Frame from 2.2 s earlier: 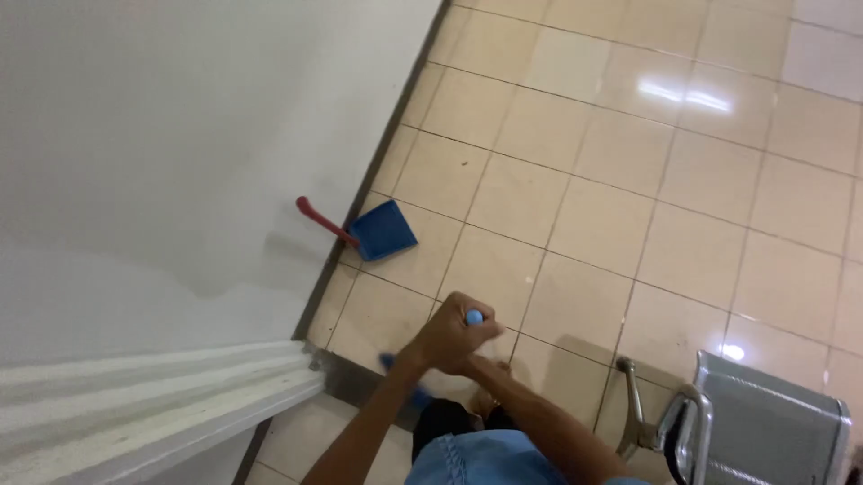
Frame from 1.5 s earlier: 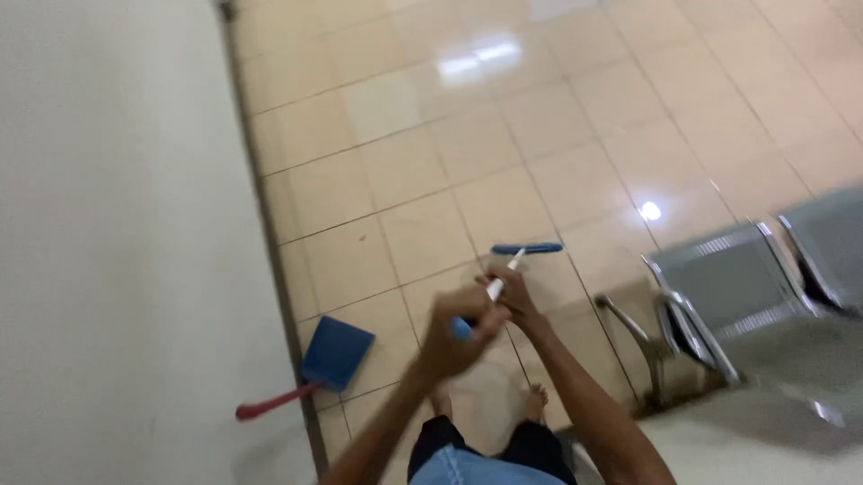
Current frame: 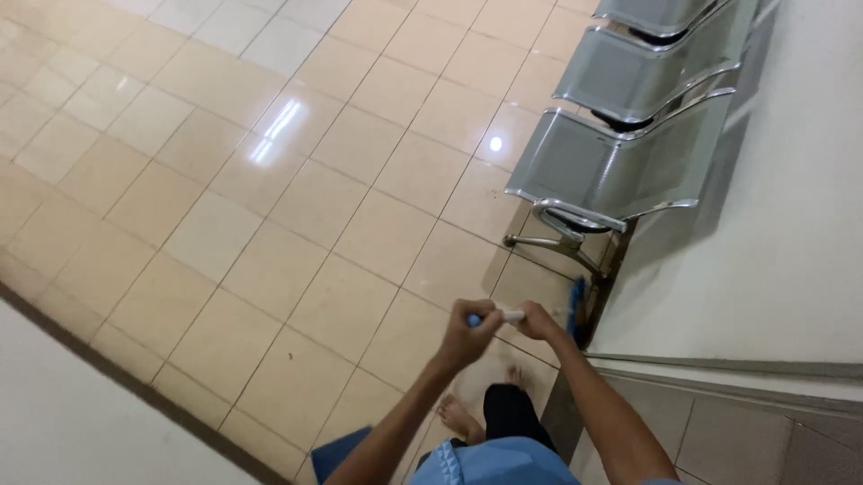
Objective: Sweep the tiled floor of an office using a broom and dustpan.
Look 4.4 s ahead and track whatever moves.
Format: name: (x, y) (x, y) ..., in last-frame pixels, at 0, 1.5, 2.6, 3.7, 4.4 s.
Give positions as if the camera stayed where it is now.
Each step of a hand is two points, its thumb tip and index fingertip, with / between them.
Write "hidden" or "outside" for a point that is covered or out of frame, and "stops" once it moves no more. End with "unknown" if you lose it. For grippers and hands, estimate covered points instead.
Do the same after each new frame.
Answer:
blue broom with white handle: (529, 315) (361, 251) (298, 338) (151, 319) (80, 448)
left hand: (494, 306)/(485, 316) (422, 288)/(421, 311) (322, 379)/(325, 404) (106, 369)/(100, 396) outside
right hand: (509, 317)/(513, 316) (378, 285)/(387, 277) (325, 357)/(337, 347) (204, 348)/(213, 341) (145, 439)/(167, 426)

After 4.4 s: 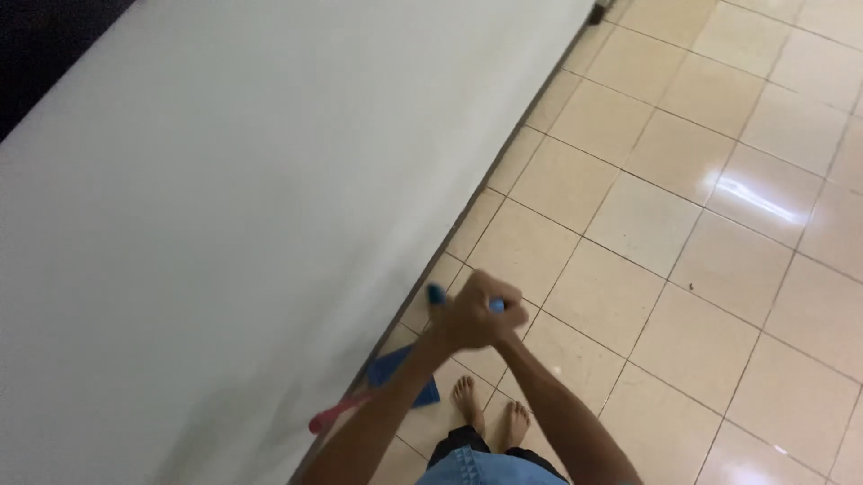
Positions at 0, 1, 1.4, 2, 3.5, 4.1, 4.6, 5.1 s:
blue broom with white handle: (469, 310) (505, 248) (604, 206) (637, 135) (734, 236) outside (814, 447) outside
left hand: (519, 306)/(494, 319) (592, 210)/(563, 219) (674, 221)/(653, 219) (715, 94)/(683, 95) (818, 211)/(794, 206) outside (840, 484)/(815, 458) outside
right hand: (461, 302)/(470, 311) (492, 247)/(500, 251) (585, 225)/(594, 238) (610, 130)/(602, 147) (692, 236)/(689, 234) (787, 305)/(782, 317) (738, 398)/(725, 406) (840, 457)/(837, 474)

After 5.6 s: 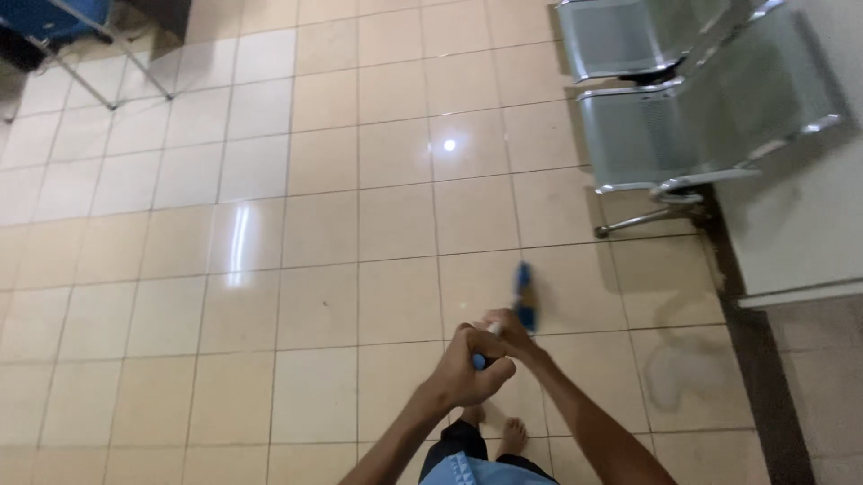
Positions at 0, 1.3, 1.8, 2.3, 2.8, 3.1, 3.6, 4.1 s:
blue broom with white handle: (502, 325) (475, 181) (509, 103) (480, 91) (453, 12) (529, 41) outside outside
left hand: (503, 360)/(479, 371) (515, 182)/(505, 191) (510, 70)/(491, 73) (466, 57)/(450, 62) outside outside outside outside
right hand: (482, 327)/(502, 332) (449, 219)/(461, 221) (480, 141)/(492, 146) (460, 135)/(465, 135) (435, 61)/(445, 69) (515, 74)/(511, 75) (454, 53)/(465, 54) outside/(472, 8)

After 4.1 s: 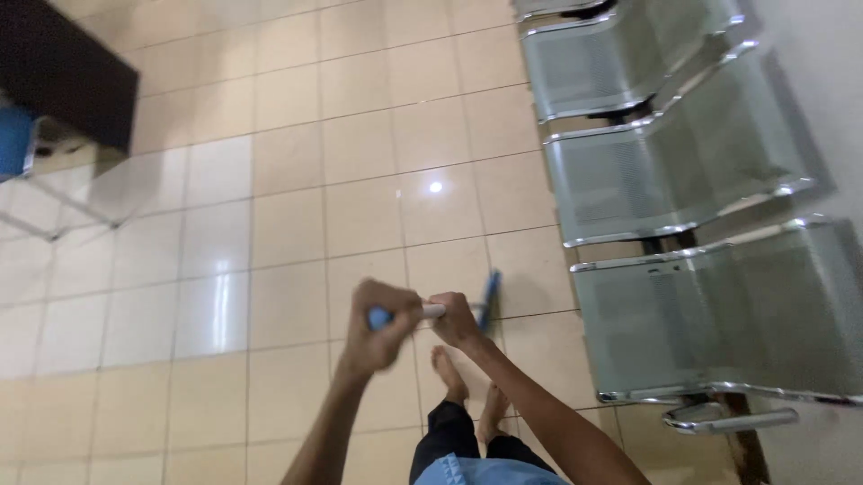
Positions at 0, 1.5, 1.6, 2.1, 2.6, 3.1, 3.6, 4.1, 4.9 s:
blue broom with white handle: (448, 310) (398, 266) (367, 265) (330, 206) (378, 168) (390, 81) (476, 103) (381, 44) (393, 62)
left hand: (423, 309)/(406, 329) (341, 238)/(329, 255) (324, 239)/(307, 258) (294, 176)/(282, 194) (366, 142)/(359, 155) (369, 21)/(360, 43) (431, 46)/(422, 57) outside/(340, 1) outside/(334, 3)
right hand: (419, 314)/(436, 318) (393, 277)/(405, 282) (371, 282)/(379, 283) (340, 219)/(344, 222) (383, 204)/(392, 201) (380, 128)/(386, 129) (467, 135)/(473, 138) (375, 97)/(378, 96) (391, 117)/(399, 117)

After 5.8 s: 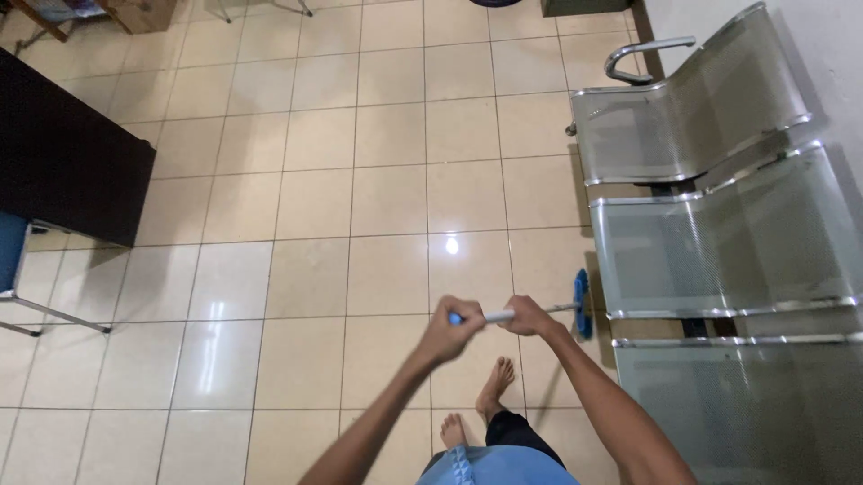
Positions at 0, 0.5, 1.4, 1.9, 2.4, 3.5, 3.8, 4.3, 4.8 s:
blue broom with white handle: (523, 313) (459, 272) (565, 259) (446, 164) (497, 105) (508, 36) (543, 74) (486, 21) outside
left hand: (481, 319)/(470, 327) (540, 286)/(531, 294) (532, 201)/(523, 210) (440, 142)/(421, 150) (483, 41)/(468, 50) outside outside/(502, 6) outside outside
right hand: (495, 323)/(504, 323) (437, 297)/(446, 289) (541, 269)/(545, 272) (422, 188)/(431, 199) (478, 146)/(479, 148) (479, 79)/(484, 86) (526, 97)/(526, 102) (469, 59)/(474, 64) outside/(450, 1)

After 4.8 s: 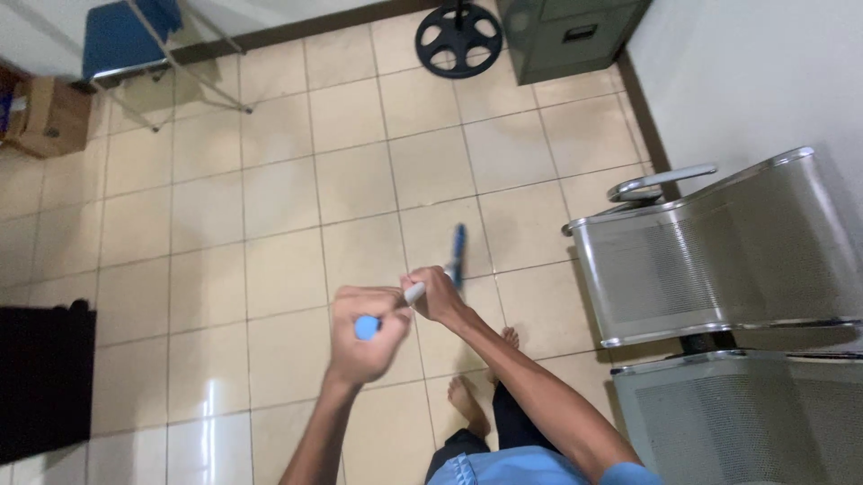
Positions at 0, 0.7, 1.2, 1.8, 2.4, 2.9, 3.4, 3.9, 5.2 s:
blue broom with white handle: (425, 286) (509, 209) (529, 113) (562, 111) (456, 27) (585, 56) (492, 55) (576, 6) outside
left hand: (409, 316)/(387, 329) (476, 202)/(466, 214) (506, 105)/(493, 119) (535, 86)/(529, 100) outside (578, 16)/(560, 33) (556, 6)/(541, 15) outside outside
right hand: (401, 283)/(418, 295) (477, 224)/(483, 232) (497, 152)/(499, 153) (530, 148)/(537, 148) (441, 78)/(446, 86) (551, 108)/(551, 107) (474, 108)/(472, 107) (543, 58)/(544, 53) (583, 3)/(593, 4)

